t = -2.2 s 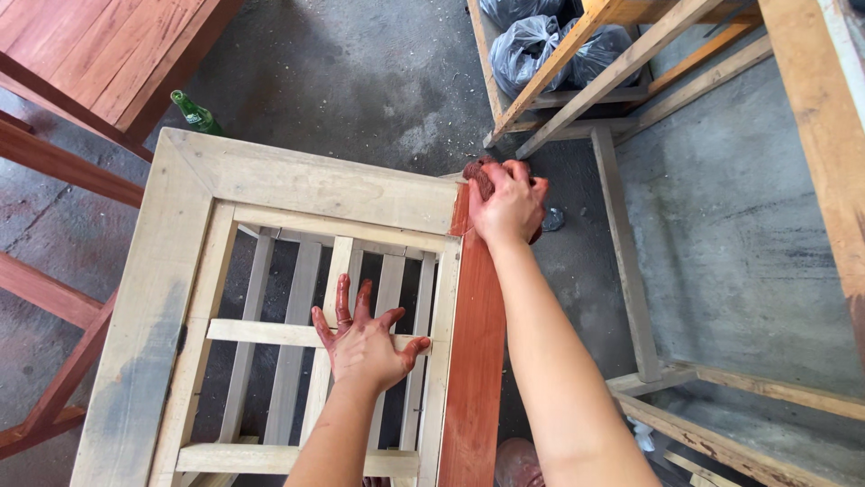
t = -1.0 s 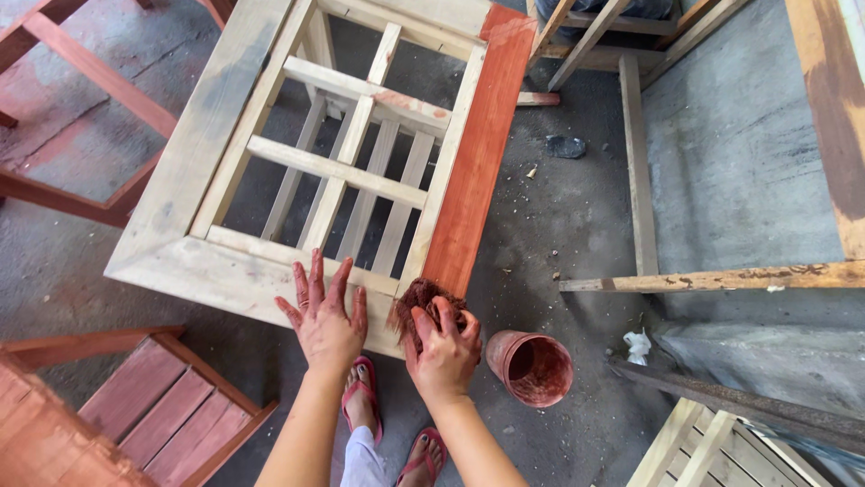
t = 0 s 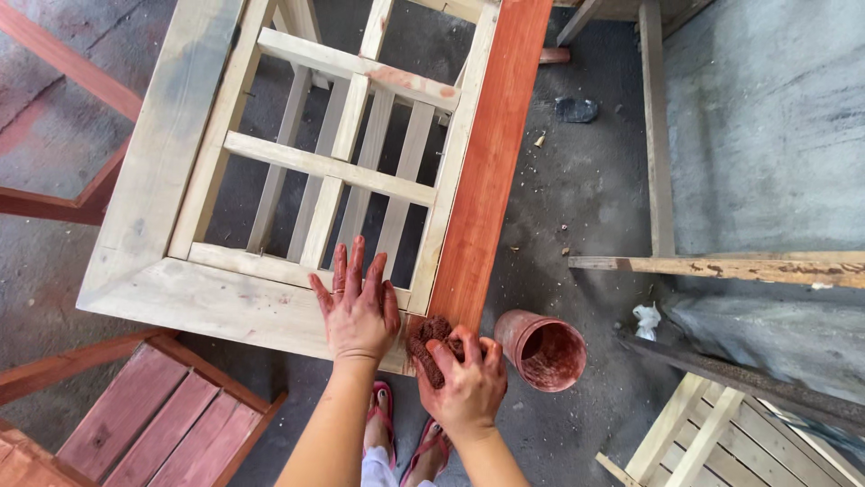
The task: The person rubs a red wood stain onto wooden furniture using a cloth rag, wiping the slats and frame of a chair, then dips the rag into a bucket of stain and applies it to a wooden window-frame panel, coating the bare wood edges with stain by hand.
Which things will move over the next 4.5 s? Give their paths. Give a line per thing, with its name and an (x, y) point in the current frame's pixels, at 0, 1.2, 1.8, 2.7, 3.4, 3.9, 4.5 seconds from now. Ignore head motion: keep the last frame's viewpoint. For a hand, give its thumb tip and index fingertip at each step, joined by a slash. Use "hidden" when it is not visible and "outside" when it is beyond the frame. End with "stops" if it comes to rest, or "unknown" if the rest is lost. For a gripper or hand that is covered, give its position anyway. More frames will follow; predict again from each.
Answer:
red-brown stained cloth rag: (437, 344) (425, 363) (473, 161) outside (533, 3) (589, 99) (573, 194)
pale wooden table with lattice top: (338, 135) (338, 135) (338, 135) (338, 135) (333, 139) (347, 194) (385, 226)
left hand: (386, 286)/(383, 254) (383, 277)/(382, 245) (385, 269)/(381, 232) (483, 92)/(449, 57) (519, 128)/(445, 66) (542, 202)/(487, 131) (422, 249)/(364, 213)
right hand: (419, 360)/(430, 345) (409, 387)/(422, 369) (457, 175)/(469, 165) outside (506, 6)/outside (564, 86)/(582, 64) (552, 195)/(564, 180)

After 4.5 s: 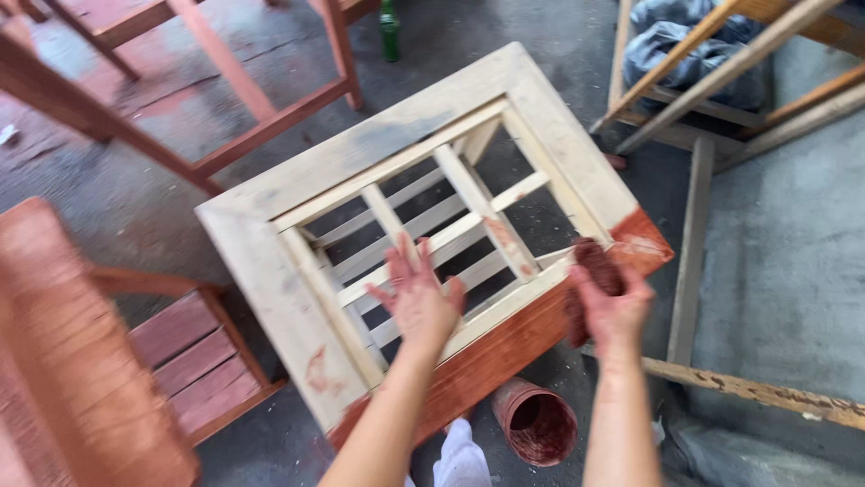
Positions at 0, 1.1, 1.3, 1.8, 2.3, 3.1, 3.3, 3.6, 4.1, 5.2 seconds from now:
red-brown stained cloth rag: (592, 277) (373, 271) (359, 239) (299, 220) (522, 275) (507, 145) (496, 90) (489, 49) (503, 111) (495, 102)
pale wooden table with lattice top: (432, 257) (449, 220) (440, 202) (394, 217) (360, 199) (353, 212) stops
left hand: (455, 285)/(420, 242) (278, 309)/(294, 317) (242, 256)/(267, 274) (166, 204)/(178, 234) (415, 223)/(385, 190) (415, 141)/(387, 107) (414, 150)/(390, 111) (415, 157)/(393, 117) (416, 144)/(391, 105) (441, 195)/(425, 152)
right hand: (574, 272)/(588, 265) (368, 240)/(363, 244) (357, 210)/(351, 212) (299, 183)/(286, 193) (530, 259)/(528, 248) (493, 159)/(505, 147) (485, 99)/(496, 87) (481, 54)/(488, 43) (492, 126)/(497, 118) (486, 110)/(493, 98)

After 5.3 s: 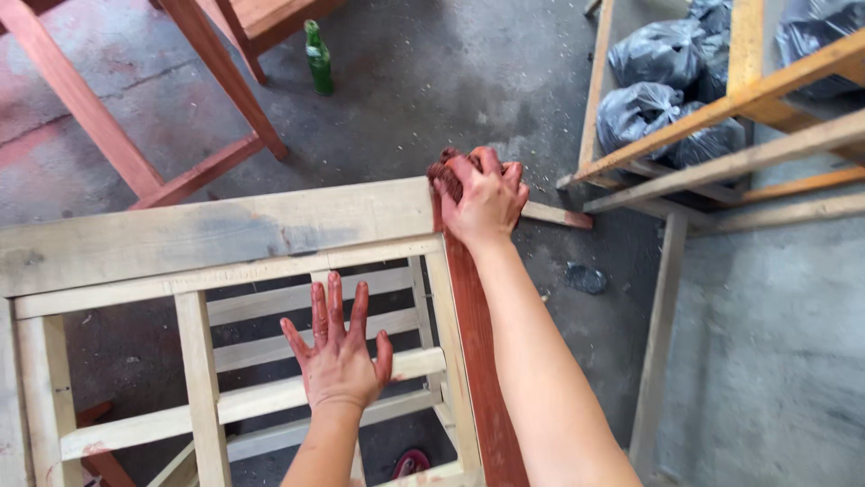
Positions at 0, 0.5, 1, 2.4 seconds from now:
red-brown stained cloth rag: (451, 173) (477, 186) outside (489, 383)
right hand: (440, 186)/(448, 168) (468, 204)/(477, 186) outside (485, 407)/(482, 386)

